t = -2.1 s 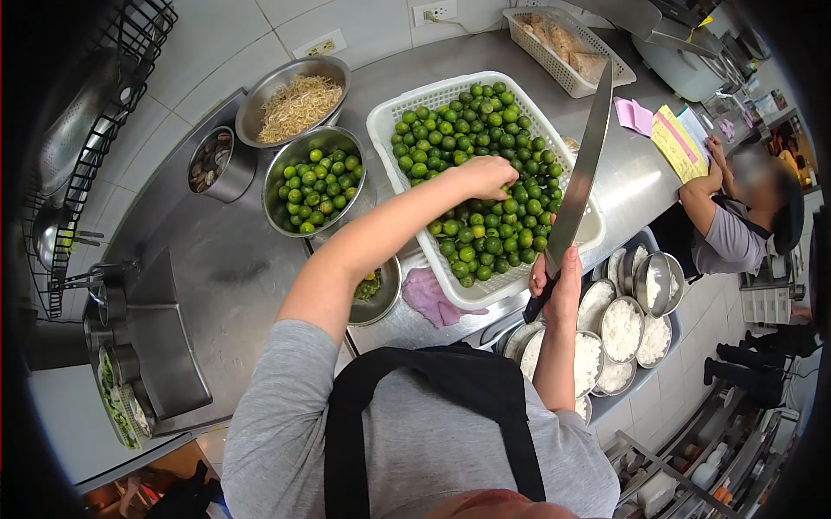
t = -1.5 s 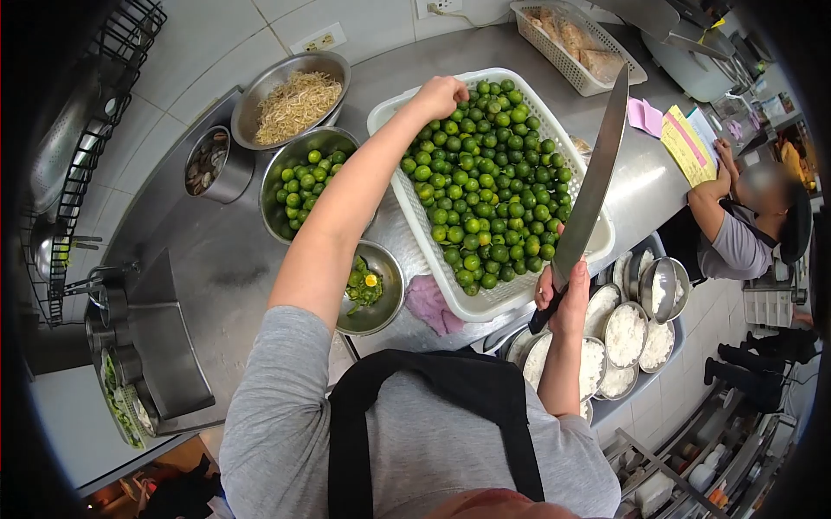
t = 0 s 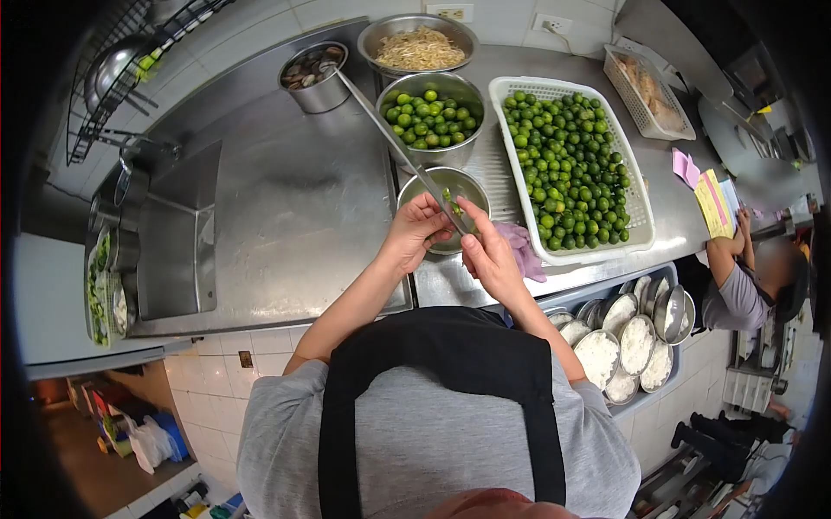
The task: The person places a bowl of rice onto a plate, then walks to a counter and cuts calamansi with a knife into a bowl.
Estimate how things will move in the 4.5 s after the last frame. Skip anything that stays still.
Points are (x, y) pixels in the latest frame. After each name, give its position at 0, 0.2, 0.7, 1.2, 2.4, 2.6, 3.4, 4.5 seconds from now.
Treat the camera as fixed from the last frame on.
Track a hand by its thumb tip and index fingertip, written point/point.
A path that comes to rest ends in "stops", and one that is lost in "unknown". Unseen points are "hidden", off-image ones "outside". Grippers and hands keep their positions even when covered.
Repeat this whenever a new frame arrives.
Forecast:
long black-handled knife: (415, 166) (397, 184) (468, 158) (416, 176) (424, 183) (449, 163) (389, 195) (475, 169)
green calamansi: hidden hidden hidden hidden hidden (445, 162) (439, 209) hidden
left hand: (447, 212)/(447, 203) (435, 218)/(435, 209) (445, 203)/(443, 196) (435, 204)/(439, 201) (434, 203)/(431, 188) (444, 169)/(436, 147) (436, 216)/(436, 197) (441, 136)/(442, 105)
right hand: (461, 235)/(462, 203) (446, 243)/(450, 207) (476, 210)/(456, 191) (457, 232)/(463, 198) (463, 243)/(479, 208) (474, 222)/(479, 196) (447, 245)/(456, 201) (500, 232)/(500, 204)

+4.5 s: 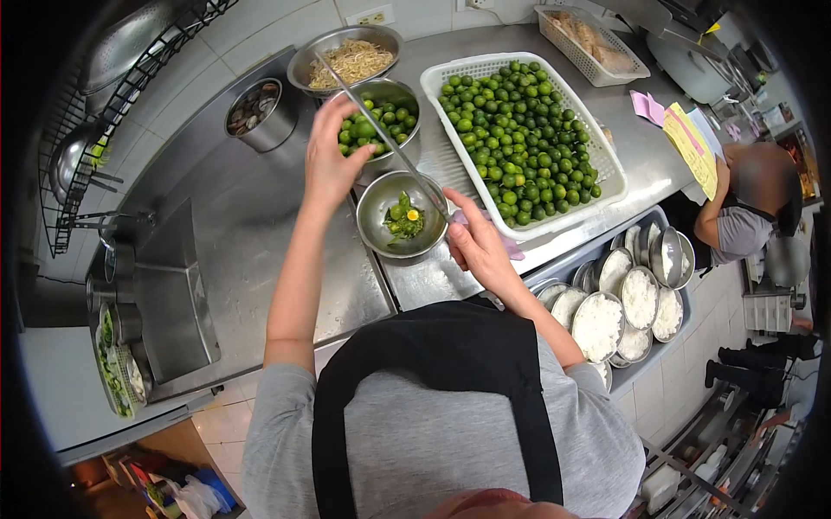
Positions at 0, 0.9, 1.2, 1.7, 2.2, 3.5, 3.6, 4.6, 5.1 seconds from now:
long black-handled knife: (410, 169) (553, 159) (391, 175) (353, 204) (395, 180) (559, 136) (570, 138) (578, 144) (615, 158)
yellow-green calamansi: hidden (516, 165) (428, 205) (400, 216) (396, 207) hidden hidden hidden hidden
left hand: (372, 145)/(363, 116) (518, 177)/(517, 164) (422, 212)/(423, 197) (398, 223)/(395, 212) (394, 211)/(391, 202) (409, 124)/(408, 99) (460, 127)/(464, 109) (485, 102)/(489, 96) (528, 141)/(533, 139)
right hand: (449, 224)/(447, 195) (559, 215)/(543, 189) (439, 232)/(438, 197) (403, 245)/(404, 207) (420, 209)/(408, 194) (564, 178)/(541, 165) (573, 175)/(550, 163) (582, 177)/(558, 162) (610, 191)/(574, 164)

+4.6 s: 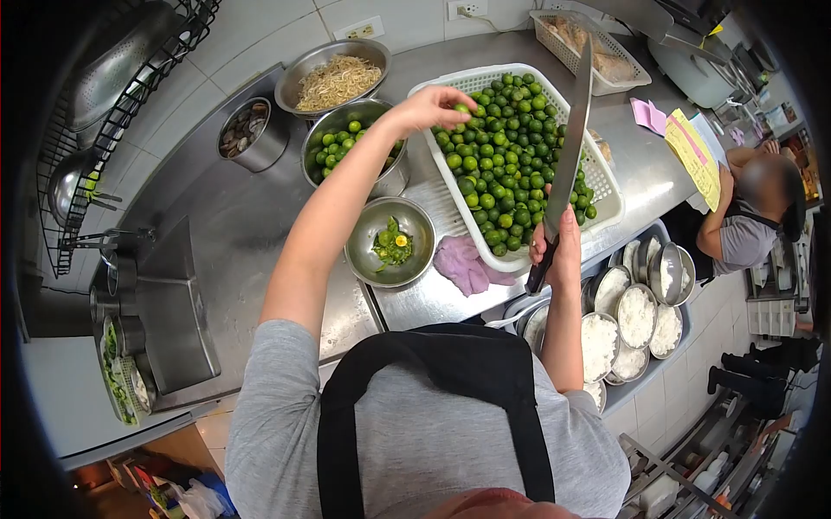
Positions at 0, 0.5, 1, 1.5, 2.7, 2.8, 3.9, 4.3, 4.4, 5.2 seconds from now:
long black-handled knife: (569, 169) (608, 184) (606, 180) (381, 197) (404, 191) (403, 190) (365, 241) (353, 222) (350, 215) (584, 156)
green calamansi: (461, 110) hidden hidden hidden (341, 177) (361, 203) (361, 227) (380, 231) (376, 226) hidden
green calamansi: hidden hidden (551, 166) (411, 225) hidden hidden hidden hidden hidden hidden
left hand: (471, 124)/(476, 116) (519, 161)/(525, 158) (549, 177)/(553, 164) (400, 228)/(406, 214) (336, 171)/(335, 152) (354, 202)/(361, 183) (349, 237)/(350, 226) (372, 245)/(365, 227) (373, 242)/(362, 222) (499, 89)/(501, 79)
right hand: (571, 206)/(547, 188) (601, 221)/(565, 190) (600, 223)/(565, 191) (426, 254)/(426, 217) (432, 247)/(432, 219) (432, 248)/(432, 220) (412, 284)/(430, 232) (406, 271)/(423, 220) (404, 264)/(417, 219) (598, 189)/(566, 180)

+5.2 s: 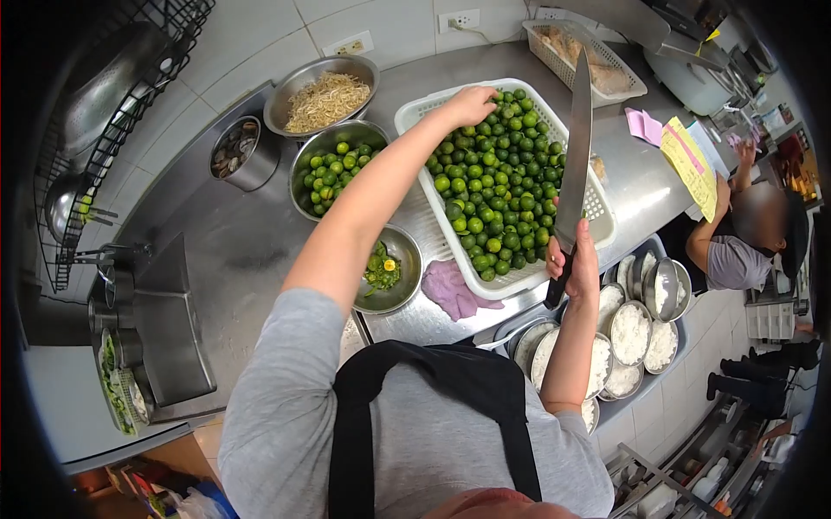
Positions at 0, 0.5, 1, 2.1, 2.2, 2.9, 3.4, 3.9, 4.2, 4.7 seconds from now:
long black-handled knife: (574, 179) (572, 178) (473, 188) (364, 287) (374, 288) (443, 268) (581, 182) (589, 182) stops
green calamansi: hidden hidden (406, 203) (375, 255) (363, 249) hidden hidden hidden hidden hidden
left hand: (488, 107)/(491, 96) (459, 126)/(461, 121) (393, 205)/(408, 187) (358, 267)/(367, 249) (347, 257)/(354, 241) (353, 221)/(341, 200) (449, 123)/(445, 98) (540, 131)/(536, 110) (515, 166)/(517, 149) (497, 226)/(510, 212)
right hand: (588, 214)/(555, 203) (589, 212)/(554, 199) (493, 242)/(470, 224) (398, 329)/(424, 279) (408, 331)/(435, 284) (456, 298)/(458, 265) (592, 216)/(570, 224) (598, 219)/(572, 206) stops

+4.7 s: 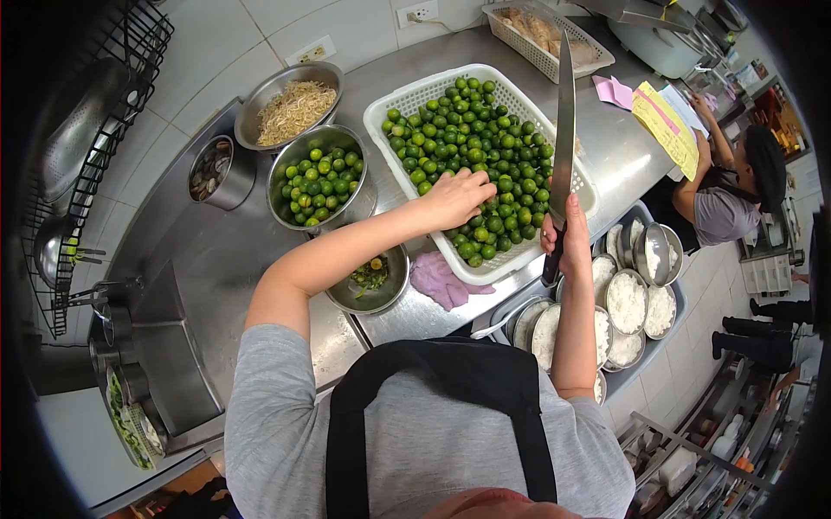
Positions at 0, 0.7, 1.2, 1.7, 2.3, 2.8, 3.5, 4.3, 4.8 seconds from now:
long black-handled knife: (562, 162) (562, 158) (569, 165) (565, 161) (565, 157) (562, 158) (315, 260) (336, 260) (368, 230)
left hand: (478, 212)/(489, 196) (395, 196)/(395, 199) (481, 248)/(476, 240) (365, 270)/(370, 259) (465, 113)/(468, 102) (490, 192)/(498, 182) (354, 278)/(359, 264) (343, 273)/(336, 259) (298, 234)/(302, 214)
right hand: (577, 191)/(550, 188) (574, 191)/(546, 182) (579, 194)/(551, 189) (578, 193)/(549, 189) (579, 193)/(551, 182) (576, 192)/(549, 192) (377, 309)/(378, 266) (389, 299)/(395, 255) (399, 276)/(393, 250)

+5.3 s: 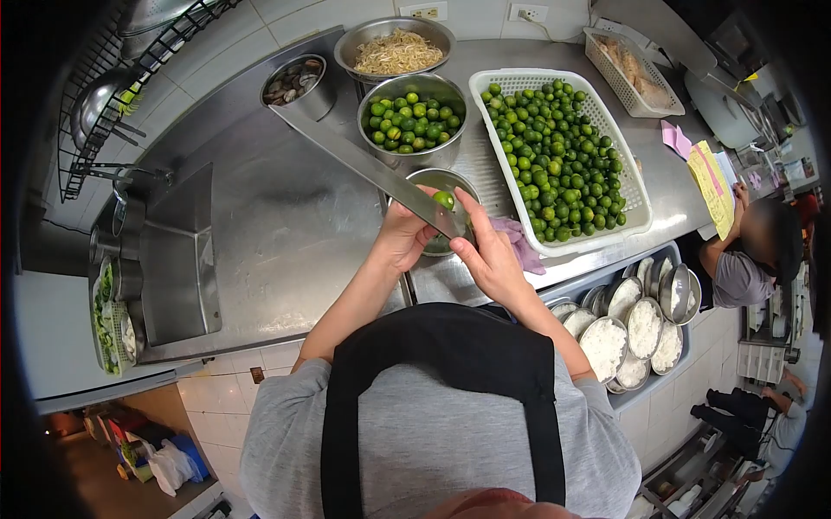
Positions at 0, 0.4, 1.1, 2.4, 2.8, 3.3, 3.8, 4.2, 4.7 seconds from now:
long black-handled knife: (390, 183) (429, 205) (629, 164) (635, 170) (636, 168) (634, 171) (607, 166) (610, 170) (600, 164)
green calamansi: (443, 200) (423, 187) hidden hidden hidden hidden hidden hidden hidden
green calamansi: hidden hidden hidden hidden hidden (530, 133) (430, 181) (461, 222) (448, 213)
left hand: (435, 206)/(434, 193) (410, 196)/(409, 184) (448, 96)/(450, 75) (567, 228)/(578, 216) (542, 135)/(550, 127) (529, 133)/(537, 123) (432, 187)/(436, 173) (428, 208)/(433, 198) (443, 220)/(451, 201)
right hand: (451, 240)/(465, 191) (471, 253)/(489, 209) (633, 196)/(613, 187) (639, 200)/(617, 198) (641, 199)/(616, 190) (639, 199)/(617, 196) (612, 201)/(605, 187) (616, 199)/(602, 187) (606, 203)/(587, 187)

